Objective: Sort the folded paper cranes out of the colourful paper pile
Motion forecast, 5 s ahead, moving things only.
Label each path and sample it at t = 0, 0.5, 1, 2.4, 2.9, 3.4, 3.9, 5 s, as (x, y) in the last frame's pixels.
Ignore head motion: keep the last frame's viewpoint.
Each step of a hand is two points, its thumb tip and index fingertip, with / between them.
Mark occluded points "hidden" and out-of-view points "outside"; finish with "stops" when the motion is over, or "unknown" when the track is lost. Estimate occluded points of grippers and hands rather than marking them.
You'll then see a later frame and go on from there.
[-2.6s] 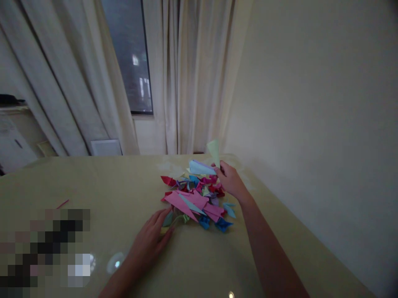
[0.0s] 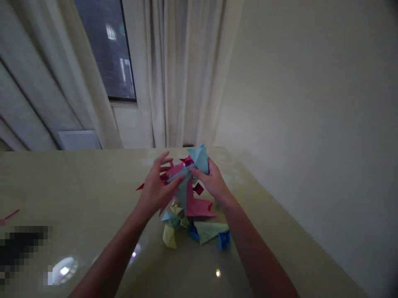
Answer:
pile of colourful origami: (185, 189) (185, 205) (188, 213) (194, 211) (192, 214) (188, 220) (189, 213) (188, 225)
long light blue paper triangle: (199, 158) (205, 239) stops
left hand: (183, 175)/(169, 153) (166, 177)/(156, 169) (191, 209)/(188, 183) (176, 222)/(175, 177) (182, 216)/(178, 181) (185, 207)/(186, 174) (188, 183)/(180, 154) (190, 229)/(191, 199)
right hand: (190, 168)/(194, 163) (197, 179)/(204, 170) (175, 182)/(174, 185) (179, 169)/(183, 175) (179, 177)/(184, 179) (177, 197)/(179, 191) (194, 168)/(194, 159) outside

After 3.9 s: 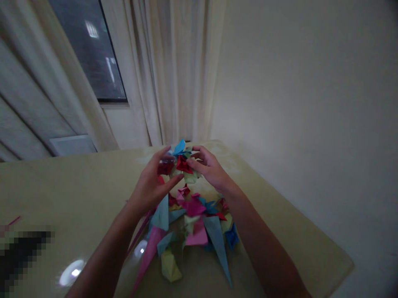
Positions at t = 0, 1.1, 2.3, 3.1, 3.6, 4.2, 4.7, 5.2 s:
pile of colourful origami: (185, 203) (186, 221) (158, 210) (173, 216) (176, 210) (174, 208) (176, 215) (179, 222)
left hand: (182, 174)/(172, 148) (189, 218)/(189, 191) (176, 183)/(175, 170) (166, 212)/(165, 181) unknown
right hand: (186, 160)/(187, 152) outside (174, 196)/(174, 164) (196, 197)/(198, 174) (174, 183)/(178, 159) (181, 170)/(182, 156) (188, 187)/(194, 168) (177, 193)/(178, 183)

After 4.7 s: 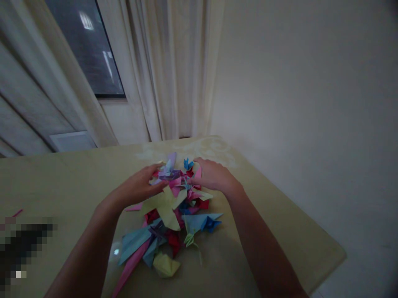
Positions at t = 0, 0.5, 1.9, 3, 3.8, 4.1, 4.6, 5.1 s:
pile of colourful origami: (172, 207) (175, 213) (172, 223) (164, 205) (146, 214) (135, 219) (130, 219) (116, 216)
left hand: (167, 182)/(165, 167) (187, 189)/(186, 169) (184, 223)/(174, 196) (169, 258)/(169, 226) outside/(226, 277) (188, 231)/(192, 226) (186, 235)/(194, 221) (166, 214)/(172, 209)
right hand: (185, 181)/(192, 163) (173, 186)/(175, 176) (175, 189)/(172, 191) (167, 158)/(170, 159) (204, 171)/(204, 167) (166, 188)/(164, 178) (186, 197)/(180, 187) (178, 174)/(183, 168)

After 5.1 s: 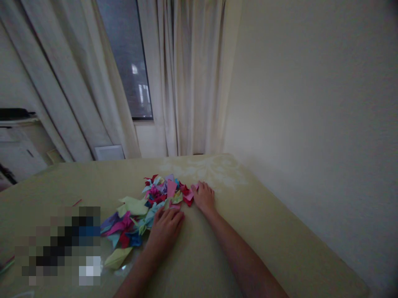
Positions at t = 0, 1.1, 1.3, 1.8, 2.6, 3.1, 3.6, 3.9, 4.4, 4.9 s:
long red paper triangle: hidden hidden hidden hidden (181, 196) (189, 202) (189, 208) stops
long pink paper triangle: (192, 194) (182, 206) (185, 219) (186, 229) (188, 207) (191, 212) (189, 216) (187, 215) (188, 216) (190, 213)
left hand: (180, 218)/(185, 215) (175, 224)/(179, 220) (179, 227)/(180, 225) (182, 230)/(186, 222) (185, 223)/(183, 210) (190, 226)/(189, 225) (186, 226)/(186, 220) (180, 218)/(182, 234) (180, 217)/(185, 226) (181, 219)/(186, 228)
right hand: (191, 185)/(196, 181) (189, 225)/(184, 213) (191, 223)/(185, 210) (192, 228)/(189, 222) (189, 221)/(191, 219) (191, 214)/(196, 213) (194, 213)/(196, 216) (191, 215)/(194, 219) (191, 214)/(193, 217) (193, 212)/(195, 214)

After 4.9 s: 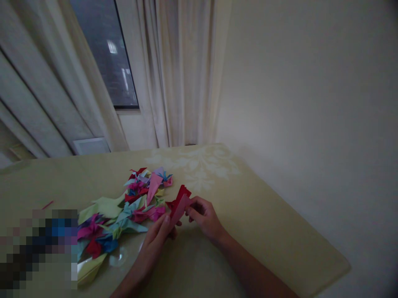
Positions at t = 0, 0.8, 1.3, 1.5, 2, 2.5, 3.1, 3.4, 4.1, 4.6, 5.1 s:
long red paper triangle: (178, 201) (174, 206) (169, 201) (179, 202) (190, 204) (195, 203) (194, 202) (195, 202) (194, 204) (193, 210) (193, 207)
long pink paper triangle: (180, 209) (183, 208) (190, 199) (184, 210) (192, 210) (192, 208) (193, 206) (193, 208) (193, 212) (194, 215) (194, 216)
left hand: (170, 216)/(177, 224) (177, 222)/(178, 215) (170, 218)/(172, 210) (172, 224)/(175, 206) (178, 226)/(184, 211) (176, 222)/(179, 213) (172, 217)/(171, 212) (173, 218)/(172, 214) (173, 219)/(171, 215) (178, 224)/(179, 214) (175, 220)/(177, 213)
right hand: (183, 208)/(186, 209) (180, 213)/(181, 211) (187, 203)/(190, 204) (178, 219)/(180, 213) (183, 222)/(179, 202) (188, 212)/(190, 202) (194, 205)/(194, 199) (194, 206)/(194, 200) (197, 201)/(197, 198) (198, 210)/(199, 205) (200, 201)/(200, 204)

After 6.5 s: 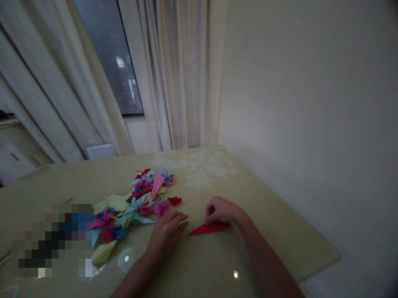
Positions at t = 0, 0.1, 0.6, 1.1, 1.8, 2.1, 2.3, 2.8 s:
small dark red origami: (175, 200) (175, 200) (199, 194) (197, 188) (194, 197) (191, 197) (186, 196) (186, 196)
small magenta origami: (160, 209) (160, 209) (160, 209) (160, 209) (169, 187) (187, 189) (189, 183) (199, 184)
left hand: (185, 221)/(188, 218) (181, 211)/(184, 207) (197, 195)/(199, 198) (174, 185)/(178, 182) (177, 185)/(180, 178) (189, 191)/(195, 181) (190, 188)/(194, 181) (195, 210)/(203, 198)
right hand: (208, 225)/(210, 222) (208, 227)/(210, 224) (198, 206)/(200, 196) (202, 186)/(201, 191) (201, 202)/(200, 192) (190, 200)/(195, 191) (197, 191)/(200, 186) (206, 182)/(210, 184)

